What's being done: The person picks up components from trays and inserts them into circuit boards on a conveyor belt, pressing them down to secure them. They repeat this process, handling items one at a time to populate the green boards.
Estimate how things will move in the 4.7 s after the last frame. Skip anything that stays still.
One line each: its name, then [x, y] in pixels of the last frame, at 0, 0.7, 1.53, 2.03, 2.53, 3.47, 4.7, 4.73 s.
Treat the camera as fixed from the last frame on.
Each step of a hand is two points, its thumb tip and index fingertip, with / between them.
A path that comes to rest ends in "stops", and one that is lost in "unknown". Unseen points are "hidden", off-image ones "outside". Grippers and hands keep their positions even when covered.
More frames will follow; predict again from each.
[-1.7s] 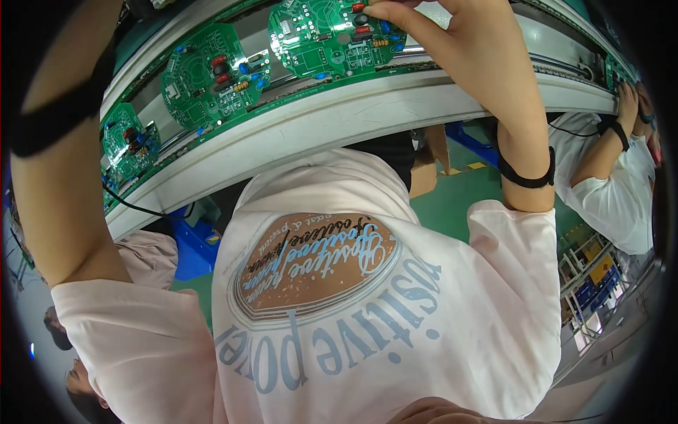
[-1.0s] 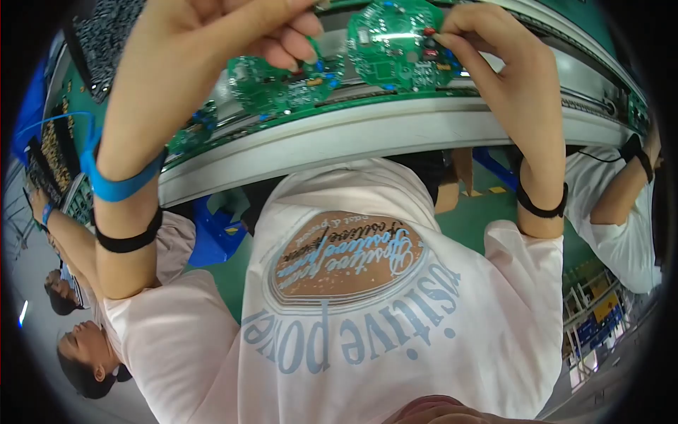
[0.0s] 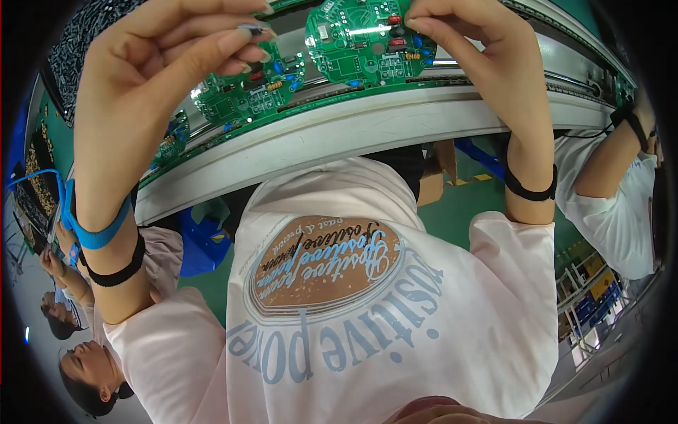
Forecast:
green circuit board: [360, 40] [360, 40] [360, 40] [360, 40] [360, 40] [538, 58] hidden hidden
small black capacitor: [251, 30] [258, 32] [264, 40] hidden hidden hidden hidden hidden
left hand: [230, 45]/[266, 20] [216, 48]/[246, 25] [258, 26]/[262, 19] [261, 54]/[268, 41] [261, 56]/[264, 44] unknown
right hand: [417, 27]/[418, 16] [421, 24]/[426, 17] [428, 40]/[430, 29] [427, 51]/[431, 36] [428, 46]/[433, 36] [563, 58]/[560, 43] unknown

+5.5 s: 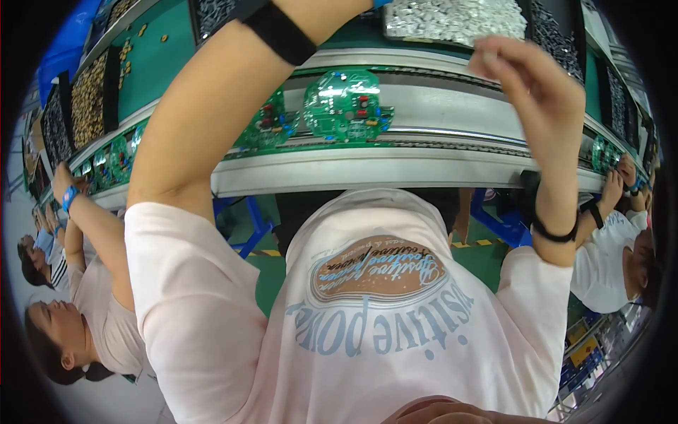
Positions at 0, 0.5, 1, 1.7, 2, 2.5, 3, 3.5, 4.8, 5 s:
green circuit board: [342, 106] [346, 102] [452, 114] [460, 121] stops
small white connector: hidden hidden hidden [332, 91] [330, 112] [334, 108] [341, 103] [348, 103] [363, 103] [355, 105]
small white connector: hidden hidden hidden hidden hidden [495, 119] [478, 110] [454, 111] [463, 115] [448, 112]
left hand: outside outside outside [333, 98]/[343, 95] [319, 118]/[322, 109] [328, 116]/[329, 106] [336, 109]/[337, 101] [341, 109]/[342, 101] [351, 118]/[354, 108] [350, 118]/[353, 110]
right hand: [492, 69]/[477, 46] [342, 135]/[323, 122] [463, 137]/[458, 123] [480, 126]/[479, 110] [483, 123]/[480, 108] [488, 124]/[488, 110] [474, 117]/[479, 102] [452, 118]/[452, 104] [460, 124]/[460, 106] [486, 134]/[485, 114]

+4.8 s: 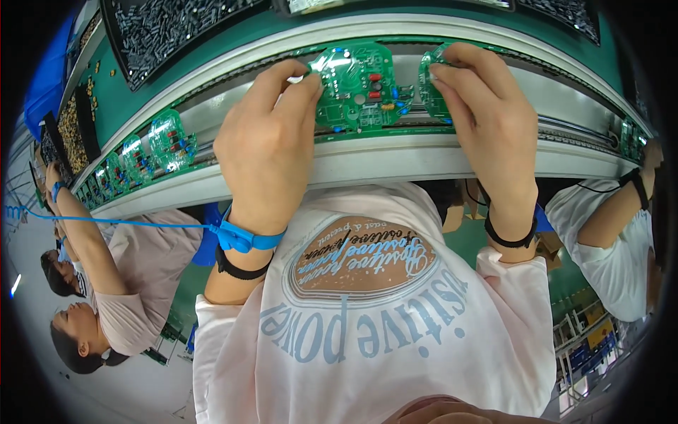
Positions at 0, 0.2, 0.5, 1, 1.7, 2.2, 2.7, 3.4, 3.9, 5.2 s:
green circuit board: [353, 86] [353, 86] [353, 86] [353, 86] [353, 86] [353, 86] [353, 86] [353, 86] [353, 86] [354, 108]
small white connector: [318, 78] [310, 83] [290, 87] [287, 88] [283, 90] [283, 90] [283, 90] hidden hidden hidden
small white connector: [432, 74] [409, 73] [409, 73] [409, 73] [409, 73] [409, 73] [409, 73] [409, 73] [409, 73] hidden
small black capacitor: hidden hidden hidden hidden [561, 38] [460, 72] [476, 78] [470, 79] hidden hidden
left hand: [307, 98]/[307, 87] [306, 98]/[307, 89] [279, 96]/[281, 84] [431, 4]/outside outside outside [351, 24]/[357, 11] [339, 41]/[359, 39] [367, 51]/[381, 35] [357, 76]/[355, 74]
right hand: [443, 84]/[437, 62] [476, 93]/[469, 69] unknown

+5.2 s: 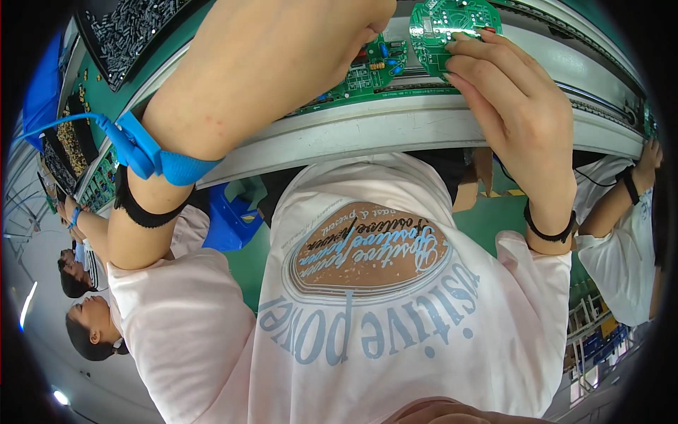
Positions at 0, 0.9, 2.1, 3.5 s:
green circuit board: [456, 38] [489, 32] hidden hidden
green circuit board: [347, 68] [417, 46] hidden hidden
left hand: [349, 33]/[346, 31] [368, 56]/[373, 39] unknown
right hand: [463, 78]/[460, 61] [506, 75]/[501, 61] unknown

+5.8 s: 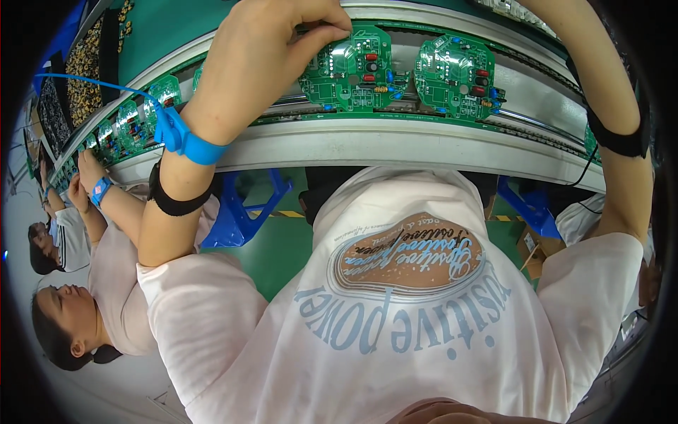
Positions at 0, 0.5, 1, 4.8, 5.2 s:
small white connector: hidden hidden [501, 23] hidden [538, 102]
left hand: [371, 26]/[376, 16] [352, 27]/[358, 18] [378, 39]/[376, 26] [350, 104]/[360, 95] [357, 110]/[368, 100]

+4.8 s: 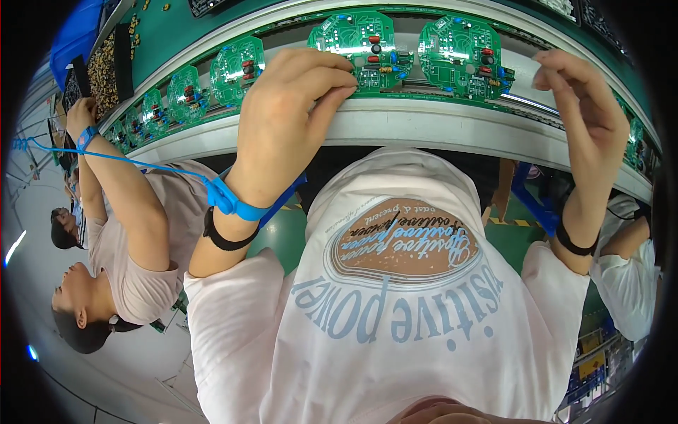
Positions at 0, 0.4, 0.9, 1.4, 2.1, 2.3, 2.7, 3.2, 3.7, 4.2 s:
small white connector: hidden [529, 73] [522, 71] [487, 55] [475, 49] [475, 50] [478, 49] [490, 54] [502, 59] [514, 65]
small white connector: hidden hidden hidden hidden [339, 13] [338, 24] [352, 38] hidden hidden hidden
left hand: [340, 88]/[348, 78] [348, 94]/[356, 83] outside unknown
right hand: [554, 82]/[542, 60] [538, 87]/[527, 63] [522, 81]/[520, 60] [498, 63]/[494, 43] [479, 56]/[478, 40] [481, 55]/[479, 41] [486, 59]/[485, 43] [563, 107]/[560, 82] unknown

